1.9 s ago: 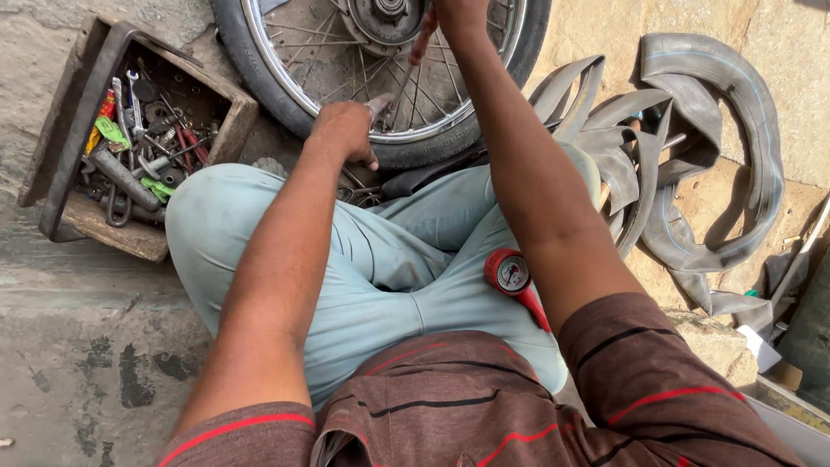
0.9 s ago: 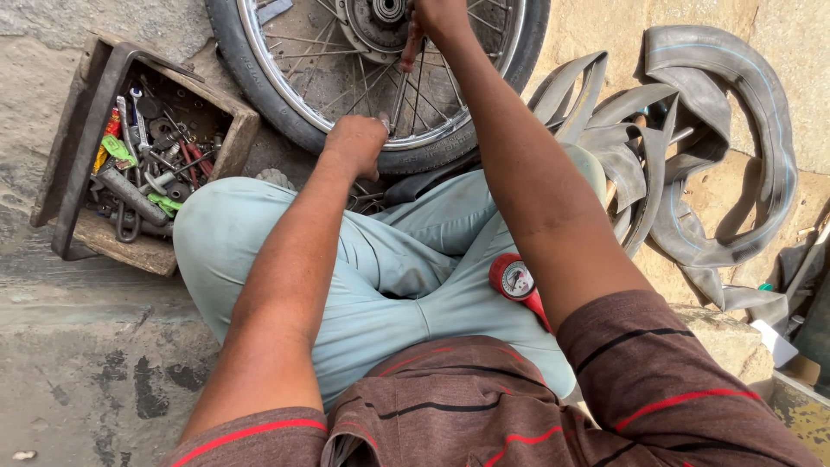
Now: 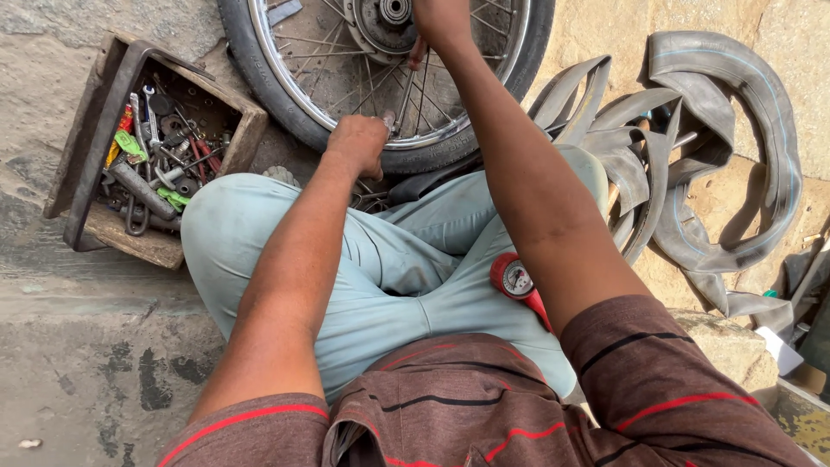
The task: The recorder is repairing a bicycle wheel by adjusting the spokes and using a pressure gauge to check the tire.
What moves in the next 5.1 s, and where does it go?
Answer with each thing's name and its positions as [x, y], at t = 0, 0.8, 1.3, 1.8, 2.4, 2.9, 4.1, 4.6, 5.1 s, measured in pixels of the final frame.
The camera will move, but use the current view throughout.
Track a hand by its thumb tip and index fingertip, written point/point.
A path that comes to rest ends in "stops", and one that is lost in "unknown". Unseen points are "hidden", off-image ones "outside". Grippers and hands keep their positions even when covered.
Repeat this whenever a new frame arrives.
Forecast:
red tire pressure gauge: [521, 285] [521, 285] [521, 285] [521, 285] [521, 285] [521, 285] [521, 285] [498, 303] [408, 52]
yellow air hose with inflator nozzle: [418, 52] [415, 60] [454, 33] [456, 48] [458, 48] [421, 58] [473, 92] stops
left hand: [374, 181]/[386, 116] [371, 175]/[377, 134] [386, 154]/[384, 106] [381, 131]/[373, 114] [385, 163]/[389, 99] [368, 176]/[381, 116] [375, 140]/[367, 129] [388, 136]/[386, 127] [390, 183]/[380, 107]
right hand: outside/[419, 11] outside/[417, 25] outside/[461, 10] outside/[477, 9] outside/[473, 15] [423, 8]/[419, 37] [543, 220]/[547, 216] [501, 320]/[521, 296] [406, 34]/[424, 24]

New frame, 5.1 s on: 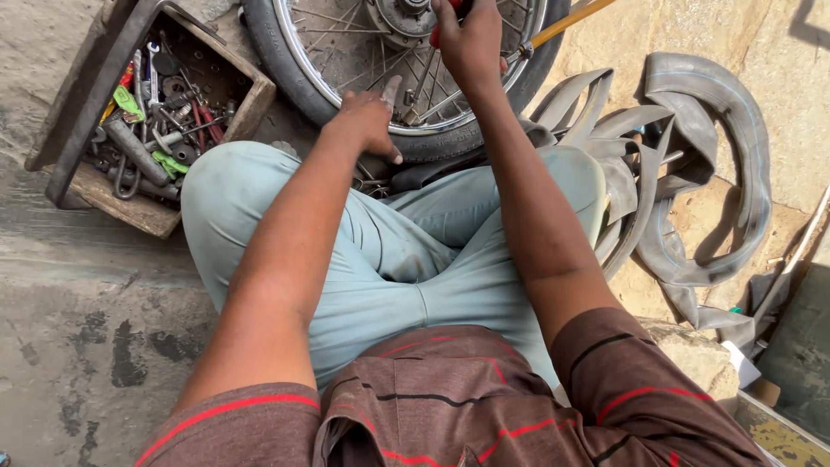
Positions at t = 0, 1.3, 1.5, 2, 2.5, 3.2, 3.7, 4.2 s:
red tire pressure gauge: [445, 18] outside outside [519, 11] stops
yellow air hose with inflator nozzle: [503, 65] [503, 65] [503, 65] [494, 92] [487, 94] [486, 76] [446, 67] [419, 61]
left hand: [395, 160]/[392, 80] [392, 164]/[398, 84] [400, 124]/[393, 61] [383, 47]/[378, 49] [395, 121]/[395, 115] [375, 190]/[385, 106] [371, 184]/[386, 103] [374, 180]/[381, 116]
right hand: [434, 5]/outside outside outside/[476, 7] [532, 52]/[546, 81] [529, 54]/[564, 69] outside/[529, 1] unknown

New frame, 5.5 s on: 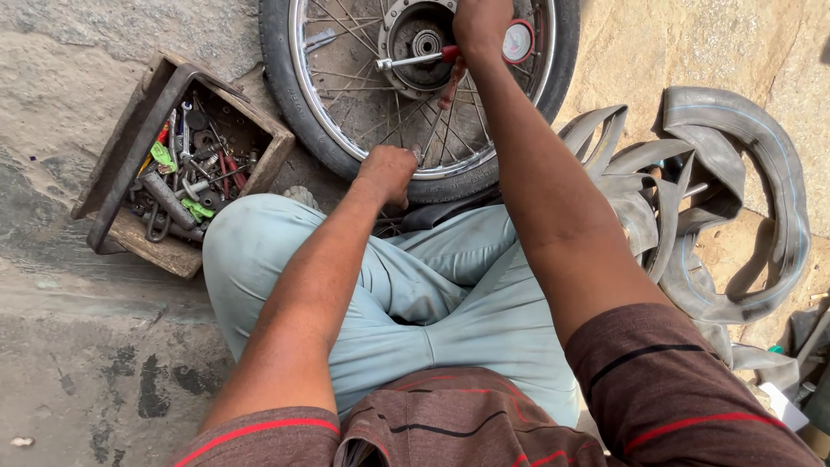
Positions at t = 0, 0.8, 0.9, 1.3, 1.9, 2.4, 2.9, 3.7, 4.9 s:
red tire pressure gauge: [507, 44] [507, 44] [507, 44] [454, 120] [488, 123] [492, 112] [513, 100] [559, 118] [511, 155]
yellow air hose with inflator nozzle: [451, 87] [531, 175] [538, 178] stops
left hand: [400, 206]/[407, 158] [415, 183]/[398, 171] [405, 185]/[397, 174] [414, 190]/[402, 178] [420, 228]/[405, 143] [415, 235]/[422, 161] [414, 232]/[413, 176] [417, 225]/[418, 142] [413, 216]/[409, 144]
right hand: outside/[474, 2] [563, 124]/[587, 121] [526, 113]/[541, 115] [481, 73]/[470, 97] [475, 82]/[483, 86] [442, 88]/[458, 87] [438, 91]/[456, 98] [453, 88]/[469, 87] [477, 77]/[487, 72]

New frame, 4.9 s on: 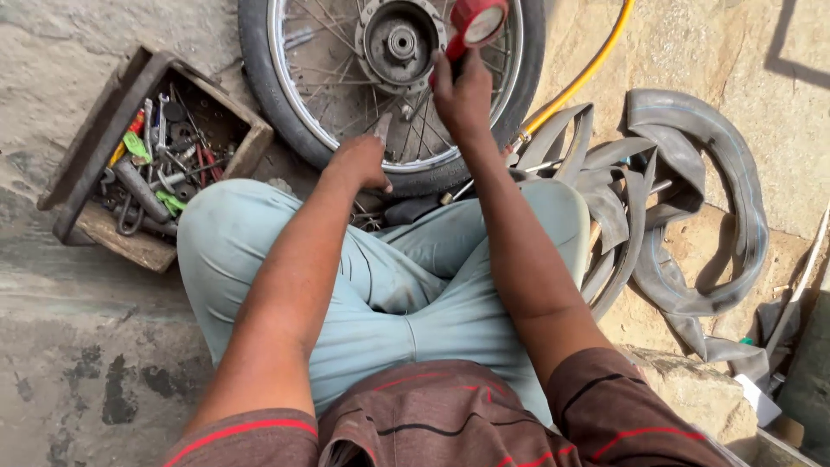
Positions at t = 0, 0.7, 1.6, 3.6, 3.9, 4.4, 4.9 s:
red tire pressure gauge: [462, 42] [443, 35] [478, 60] stops
yellow air hose with inflator nozzle: [510, 153] [510, 153] [500, 150] [416, 85] [418, 86] [416, 86] [482, 62]
left hand: [387, 189]/[383, 119] [378, 195]/[385, 142] [388, 154]/[380, 127] [381, 193]/[393, 132] [382, 197]/[394, 141] [379, 193]/[391, 138] [402, 161]/[382, 158]
right hand: [445, 44]/[455, 41] [400, 62]/[420, 69] [536, 92]/[531, 107] [414, 35]/[419, 42] [414, 7]/[420, 28] [415, 9]/[424, 20] outside/[507, 4]

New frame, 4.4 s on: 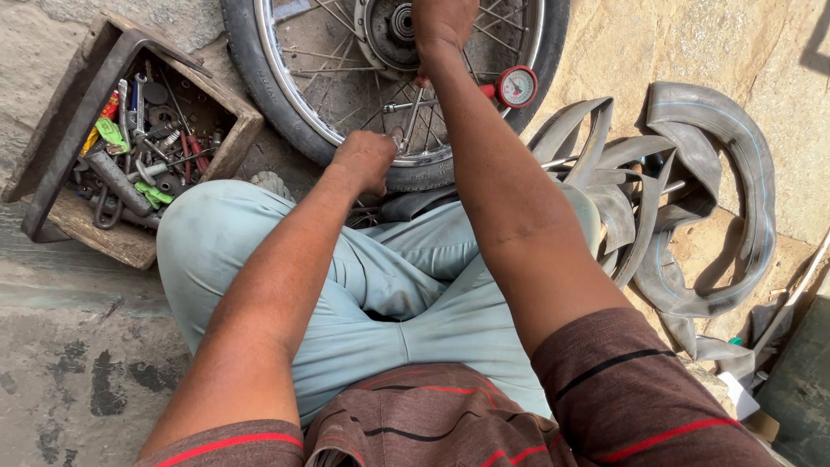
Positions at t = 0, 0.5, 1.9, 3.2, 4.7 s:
red tire pressure gauge: [495, 91] [495, 91] [462, 88] [413, 58] [478, 78]
yellow air hose with inflator nozzle: [423, 77] [499, 53] [483, 163] [483, 163] [456, 152]
left hand: [378, 191]/[393, 131] [404, 157]/[382, 152] [389, 147]/[386, 146] [370, 200]/[372, 151] [371, 204]/[370, 166]
right hand: outside outside [439, 86]/[438, 98] [397, 77]/[410, 60] [544, 77]/[569, 97]

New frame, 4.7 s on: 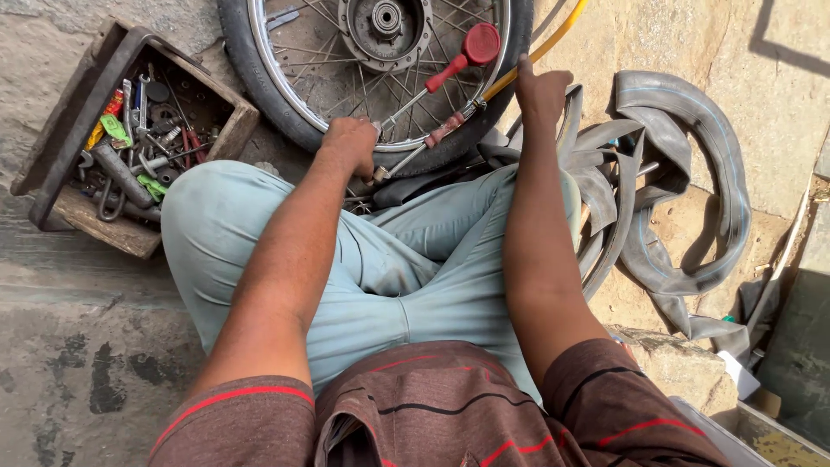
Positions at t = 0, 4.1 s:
yellow air hose with inflator nozzle: [445, 128] [422, 61]
left hand: [365, 183]/[363, 146] [375, 167]/[378, 142]
right hand: [523, 56]/[548, 76] outside

